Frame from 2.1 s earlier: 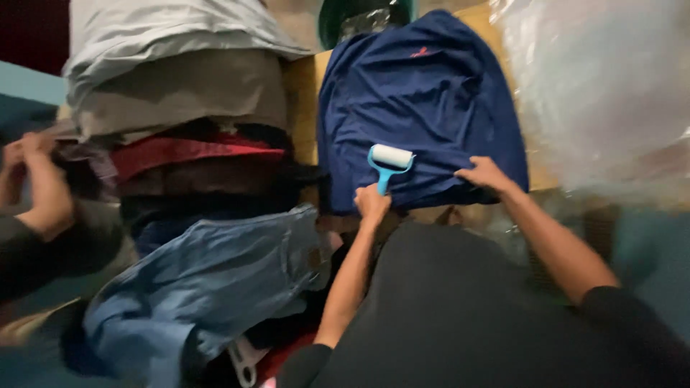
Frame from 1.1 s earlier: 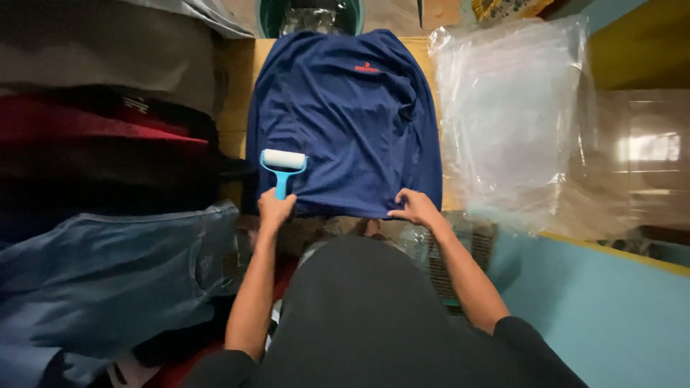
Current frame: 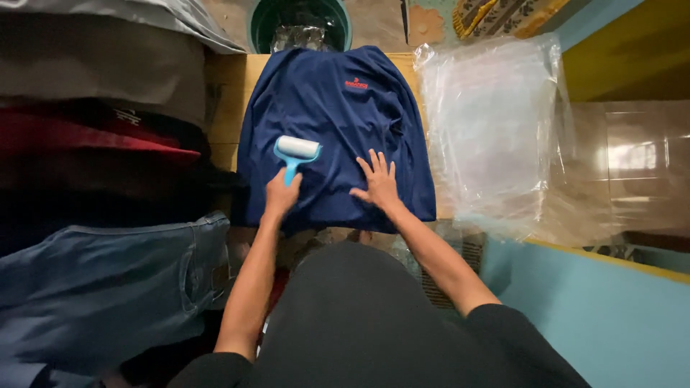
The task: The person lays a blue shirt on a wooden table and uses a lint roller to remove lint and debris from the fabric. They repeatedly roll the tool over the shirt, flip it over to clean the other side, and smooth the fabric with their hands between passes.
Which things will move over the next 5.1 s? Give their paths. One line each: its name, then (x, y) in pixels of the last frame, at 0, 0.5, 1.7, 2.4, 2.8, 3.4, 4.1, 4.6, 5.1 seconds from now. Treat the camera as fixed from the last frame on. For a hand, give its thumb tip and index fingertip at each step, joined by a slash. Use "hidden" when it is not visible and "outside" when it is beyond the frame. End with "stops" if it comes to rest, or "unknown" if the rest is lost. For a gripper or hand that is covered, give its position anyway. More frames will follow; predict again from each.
blue-handled lint roller: (294, 158) (288, 163) (334, 129) (331, 139) (327, 137) (322, 134) (301, 142) (334, 145) (334, 131)
left hand: (300, 175)/(294, 175) (291, 176)/(286, 173) (341, 156)/(336, 147) (334, 157)/(328, 155) (333, 153)/(325, 157) (334, 155)/(321, 157) (305, 159)/(294, 166) (333, 160)/(325, 163) (331, 139)/(326, 144)
right hand: (352, 194)/(358, 158) (346, 191)/(367, 149) (342, 148)/(342, 155) (355, 168)/(361, 167) (354, 174)/(363, 167) (357, 177)/(372, 172) (363, 163)/(375, 168) (380, 146)/(387, 154) (365, 146)/(373, 153)

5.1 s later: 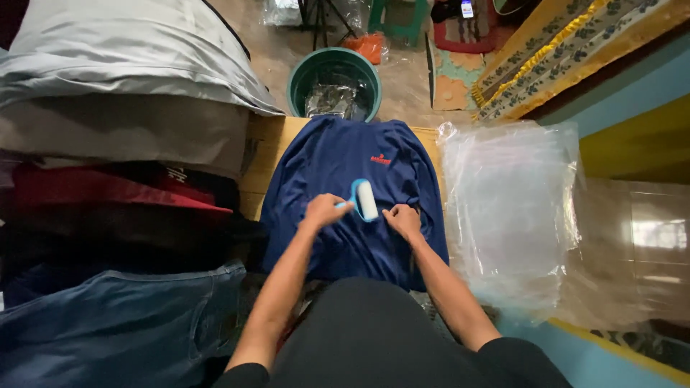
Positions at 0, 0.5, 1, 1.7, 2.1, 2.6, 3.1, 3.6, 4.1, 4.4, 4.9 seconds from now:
blue-handled lint roller: (356, 203) (317, 176) (330, 202) (338, 207) (399, 174) (512, 202) (496, 214) stops
left hand: (352, 204)/(346, 206) (321, 191)/(312, 179) (335, 211)/(324, 209) (343, 219)/(330, 217) (395, 210)/(392, 191) (338, 224)/(331, 210) (336, 227)/(330, 220) (336, 230)/(330, 222) (337, 227)/(331, 218) (330, 228)/(322, 219) (334, 231)/(326, 222)
right hand: (384, 211)/(390, 218) (385, 211)/(391, 218) (385, 210)/(391, 217) (384, 207)/(387, 215) (389, 186)/(400, 201) (503, 211)/(514, 219) (422, 185)/(436, 177) (412, 167)/(431, 154) (446, 201)/(460, 188) (477, 209)/(488, 195) (508, 239)/(516, 217)

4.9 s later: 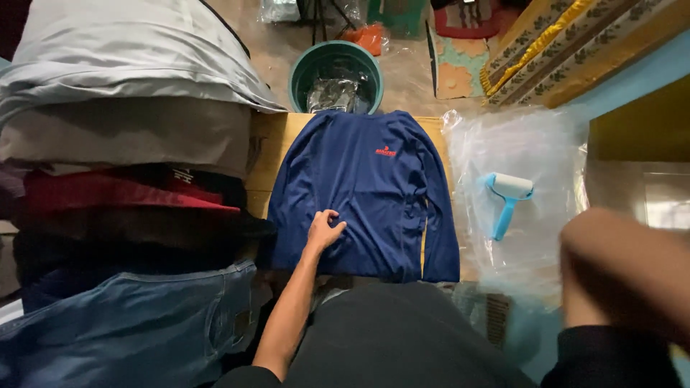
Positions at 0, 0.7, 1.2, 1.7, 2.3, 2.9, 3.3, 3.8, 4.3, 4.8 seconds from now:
navy blue hooded shirt: (361, 197) (362, 198) (352, 193) (348, 197) (335, 226) (335, 242) (353, 249) (371, 330) (393, 314) (396, 252)
left hand: (344, 225)/(337, 216) (348, 227)/(340, 213) (369, 215)/(355, 204) (359, 240)/(352, 238) (354, 203)/(342, 200) (346, 236)/(342, 195) (349, 248)/(354, 241) (323, 284)/(330, 284) (337, 287)/(337, 270) (303, 212)/(312, 207)
right hand: (529, 222)/(537, 198) (381, 219)/(391, 210) (354, 248)/(356, 250) (386, 198)/(393, 185) (385, 215)/(387, 166) (352, 191)/(358, 207) (392, 262)/(388, 244) (415, 378)/(420, 381) (439, 324)/(465, 330) (437, 245)/(444, 242)

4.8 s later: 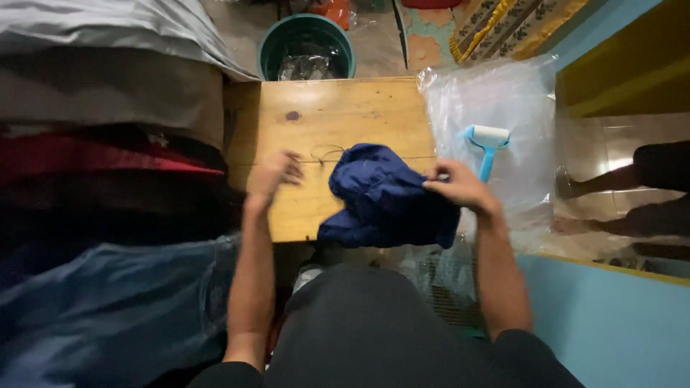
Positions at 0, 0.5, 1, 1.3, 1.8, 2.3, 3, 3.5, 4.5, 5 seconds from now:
navy blue hooded shirt: (388, 199) (385, 197) (357, 153) (355, 162) (342, 164) (338, 165) (344, 179) (344, 185) (351, 179) (351, 179)
blue-handled lint roller: (489, 149) (489, 149) (489, 149) (489, 149) (489, 149) (489, 149) (489, 149) (489, 149) (425, 124) (346, 138)
left hand: (292, 169)/(301, 165) (354, 178)/(346, 169) (314, 87)/(283, 68) (320, 173)/(294, 164) (268, 156)/(252, 145) (314, 178)/(278, 163) (318, 180)/(304, 160) (330, 188)/(314, 169) (365, 165)/(353, 142) (355, 145)/(351, 152)
right hand: (428, 187)/(433, 184) (406, 185)/(405, 177) (387, 113)/(402, 94) (387, 152)/(399, 132) (416, 162)/(416, 141) (369, 184)/(382, 139) (365, 186)/(377, 146) (369, 178)/(378, 166) (413, 145)/(423, 144) (350, 169)/(356, 147)

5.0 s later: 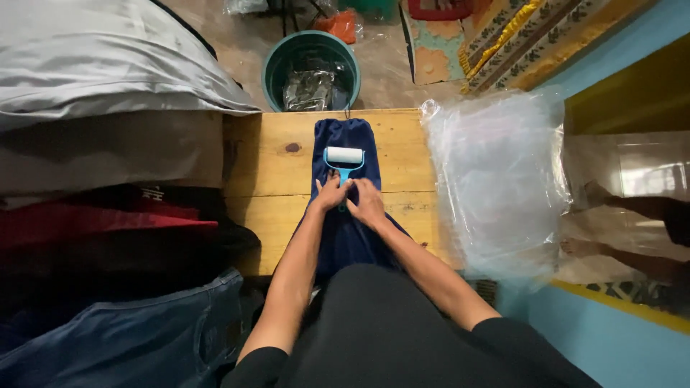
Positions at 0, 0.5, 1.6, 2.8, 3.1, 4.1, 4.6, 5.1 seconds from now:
navy blue hooded shirt: (347, 216) (347, 216) (347, 216) (347, 216) (348, 218) (340, 193) (345, 196) (343, 200)
blue-handled lint roller: (344, 169) (334, 183) (288, 140) (256, 164) stops
left hand: (353, 176)/(350, 181) (331, 186)/(329, 195) (290, 135)/(289, 138) (331, 197)/(312, 192) (325, 210)/(316, 210) (312, 178)/(294, 161) (271, 182)/(265, 178) (259, 191)/(249, 190)
right hand: (347, 201)/(354, 179) (353, 211)/(366, 178) (371, 180)/(362, 135) (367, 186)/(374, 139) (370, 217)/(387, 204) (377, 180)/(391, 169) (415, 158)/(418, 156) (384, 214)/(388, 200)

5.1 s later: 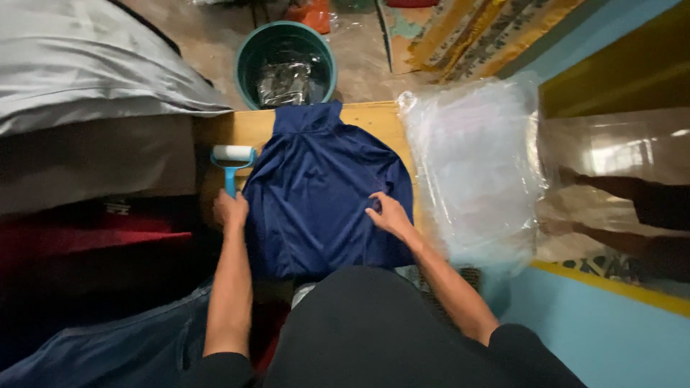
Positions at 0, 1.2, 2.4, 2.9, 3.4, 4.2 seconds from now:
navy blue hooded shirt: (326, 196) (327, 197) (312, 194) (313, 193) (313, 196) (315, 187)
blue-handled lint roller: (232, 167) (483, 161) (476, 159) stops
left hand: (238, 191)/(226, 191) (257, 221)/(235, 218) (253, 184)/(228, 168) (290, 152)/(271, 134) (273, 135)/(257, 113) (280, 225)/(267, 204)
right hand: (367, 209)/(371, 194) (455, 169)/(483, 169) (340, 188)/(361, 141) (323, 174)/(341, 128) (339, 148)/(352, 122) (348, 216)/(364, 193)

